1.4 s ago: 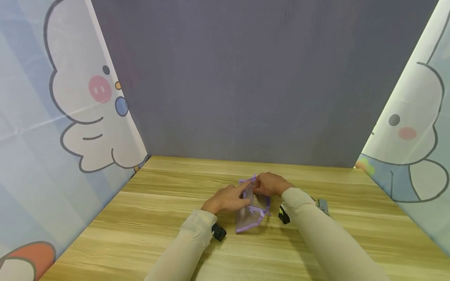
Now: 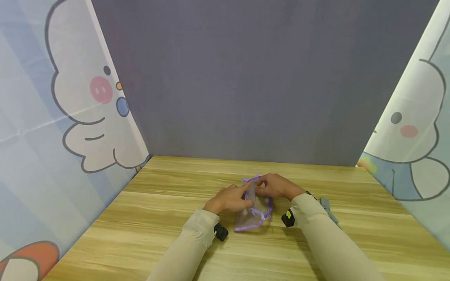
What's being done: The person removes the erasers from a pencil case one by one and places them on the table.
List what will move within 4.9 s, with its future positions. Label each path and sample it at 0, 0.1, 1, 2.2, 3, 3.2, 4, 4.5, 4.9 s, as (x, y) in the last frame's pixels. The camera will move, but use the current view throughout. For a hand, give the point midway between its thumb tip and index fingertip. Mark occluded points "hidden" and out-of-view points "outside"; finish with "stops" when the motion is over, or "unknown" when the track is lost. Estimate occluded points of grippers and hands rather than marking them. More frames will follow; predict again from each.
right hand: (256, 191) (257, 191) (257, 193) (264, 194) (265, 193) stops

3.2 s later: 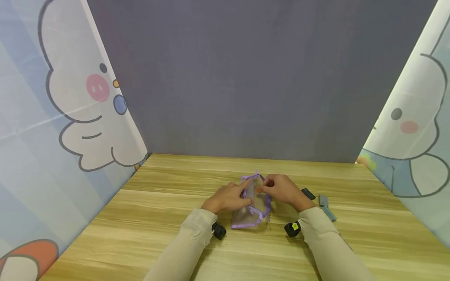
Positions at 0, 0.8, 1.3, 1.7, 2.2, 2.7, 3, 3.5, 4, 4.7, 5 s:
orange eraser: (259, 190) (261, 189) (262, 188) (265, 188) (265, 187) (267, 185) (267, 183) (270, 185) (272, 187) (277, 191) (280, 191)
right hand: (263, 191) (266, 193) (268, 191) (266, 191) (264, 188) (265, 186) (265, 185) (269, 188) (272, 191) (278, 194) (281, 194)

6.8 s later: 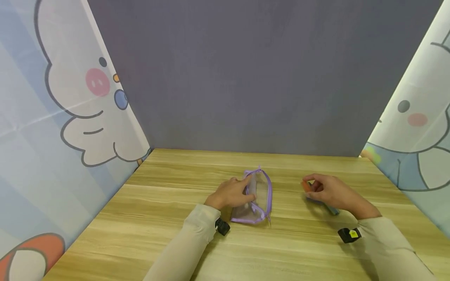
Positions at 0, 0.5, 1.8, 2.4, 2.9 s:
orange eraser: (307, 187) (311, 190) (317, 205) (317, 207) (317, 212)
right hand: (308, 190) (312, 196) (320, 214) stops

